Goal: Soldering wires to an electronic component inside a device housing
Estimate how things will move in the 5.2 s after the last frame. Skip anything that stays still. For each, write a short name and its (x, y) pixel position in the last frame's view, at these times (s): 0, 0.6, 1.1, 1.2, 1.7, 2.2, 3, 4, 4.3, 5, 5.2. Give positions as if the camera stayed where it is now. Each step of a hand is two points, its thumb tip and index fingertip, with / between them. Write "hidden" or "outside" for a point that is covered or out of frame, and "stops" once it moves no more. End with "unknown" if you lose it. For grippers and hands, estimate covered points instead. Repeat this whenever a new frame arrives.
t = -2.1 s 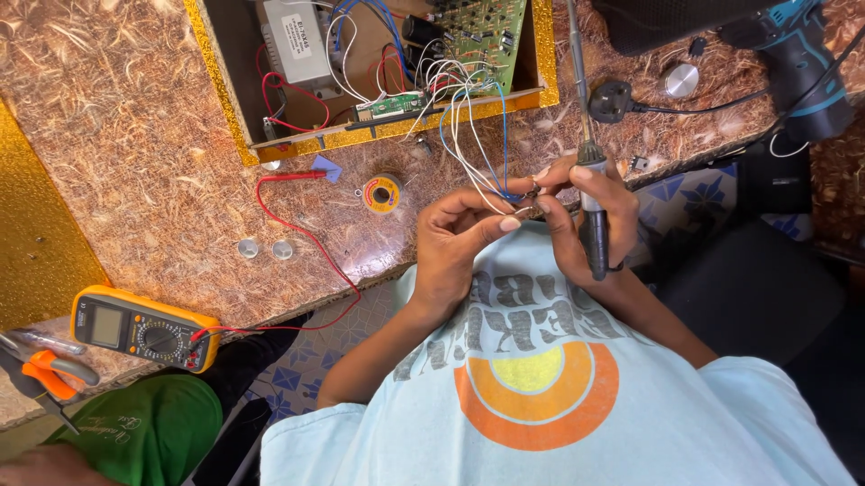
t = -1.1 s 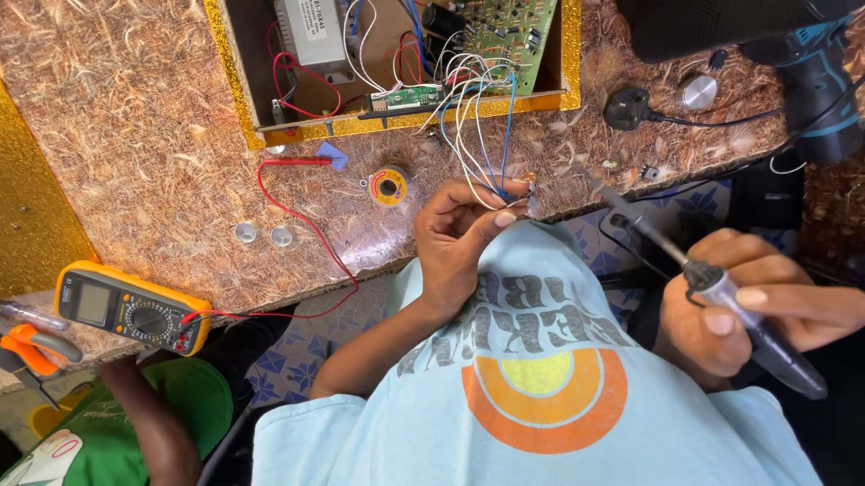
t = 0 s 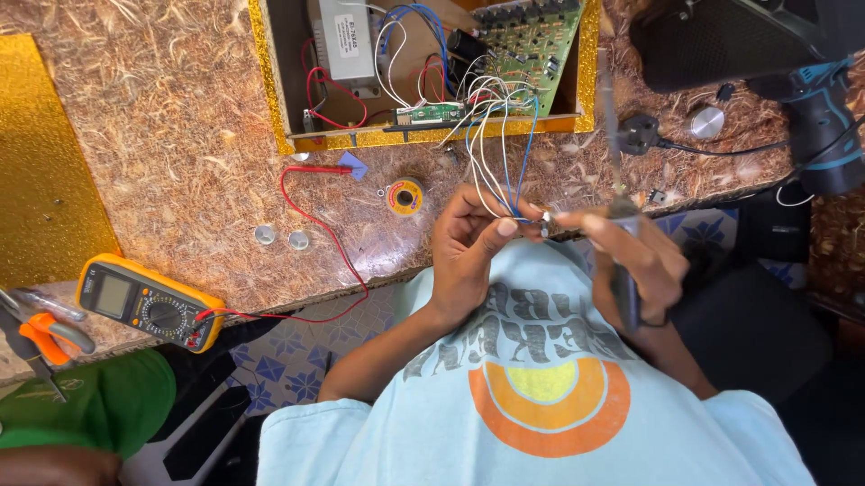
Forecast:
soldering iron: (622, 213) (624, 175) (616, 196) (614, 194) (616, 189) (621, 225) (592, 229) (643, 177) (650, 174) (619, 205) (615, 206)
potentiometer with blue and white wires: (543, 223) (546, 208) (542, 207) (542, 210) (540, 212) (542, 216) (541, 212) (555, 216) (562, 211) (536, 216) (535, 215)
left hand: (513, 222)/(506, 212) (515, 222)/(511, 213) (516, 219)/(510, 210) (520, 222)/(513, 211) (523, 225)/(513, 216) (517, 228)/(511, 220) (531, 230)/(527, 218) (499, 225)/(500, 219) (502, 229)/(508, 221) (508, 224)/(506, 217) (511, 219)/(505, 210)
right hand: (594, 237)/(583, 225) (554, 214)/(591, 181) (550, 214)/(580, 196) (550, 213)/(576, 196) (555, 219)/(584, 193) (547, 234)/(573, 227) (538, 223)/(545, 232) (571, 217)/(622, 187) (573, 211)/(637, 183) (549, 228)/(583, 213) (546, 229)/(576, 213)

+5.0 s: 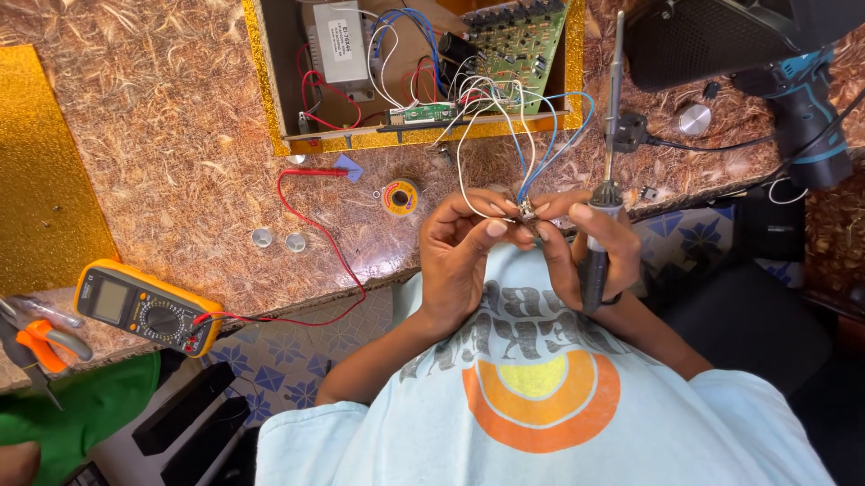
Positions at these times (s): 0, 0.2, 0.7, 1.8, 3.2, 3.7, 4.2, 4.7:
soldering iron: (605, 200) (602, 201) (601, 203) (593, 204) (585, 203) (585, 223) (581, 220) (582, 215)
left hand: (499, 222)/(497, 215) (502, 216)/(496, 208) (512, 219)/(505, 209) (501, 209)/(503, 200) (518, 218)/(507, 209) stops
right hand: (539, 225)/(570, 208) (537, 226)/(564, 209) (544, 228)/(566, 212) (530, 223)/(557, 209) (530, 215)/(546, 205) (555, 237)/(558, 229) (545, 244)/(547, 225) (531, 223)/(552, 212)

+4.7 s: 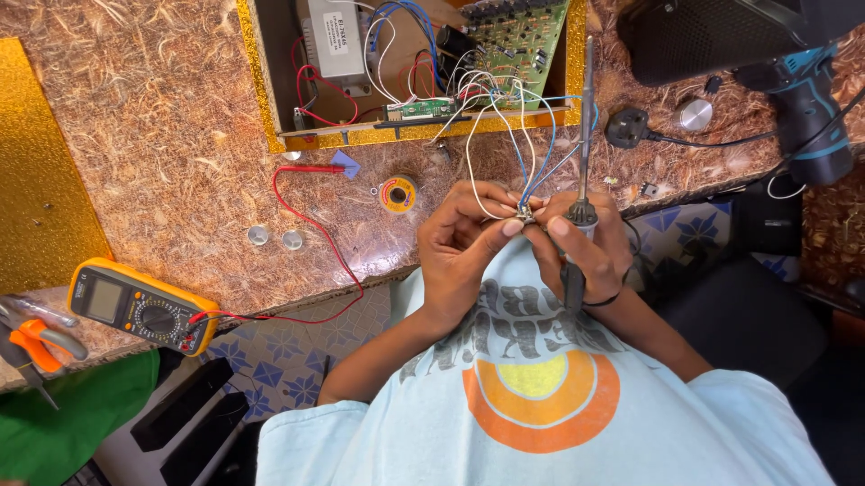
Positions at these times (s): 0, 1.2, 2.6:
soldering iron: (582, 216) (617, 304) (609, 309)
potentiometer with blue and white wires: (524, 215) (506, 199) (495, 200)
white wire with loose end: (469, 162) (447, 154) (436, 158)
left hand: (514, 223)/(504, 212) (496, 208)/(487, 207) (486, 210)/(481, 206)
right hand: (531, 224)/(552, 214) (613, 331)/(654, 326) (614, 336)/(629, 322)

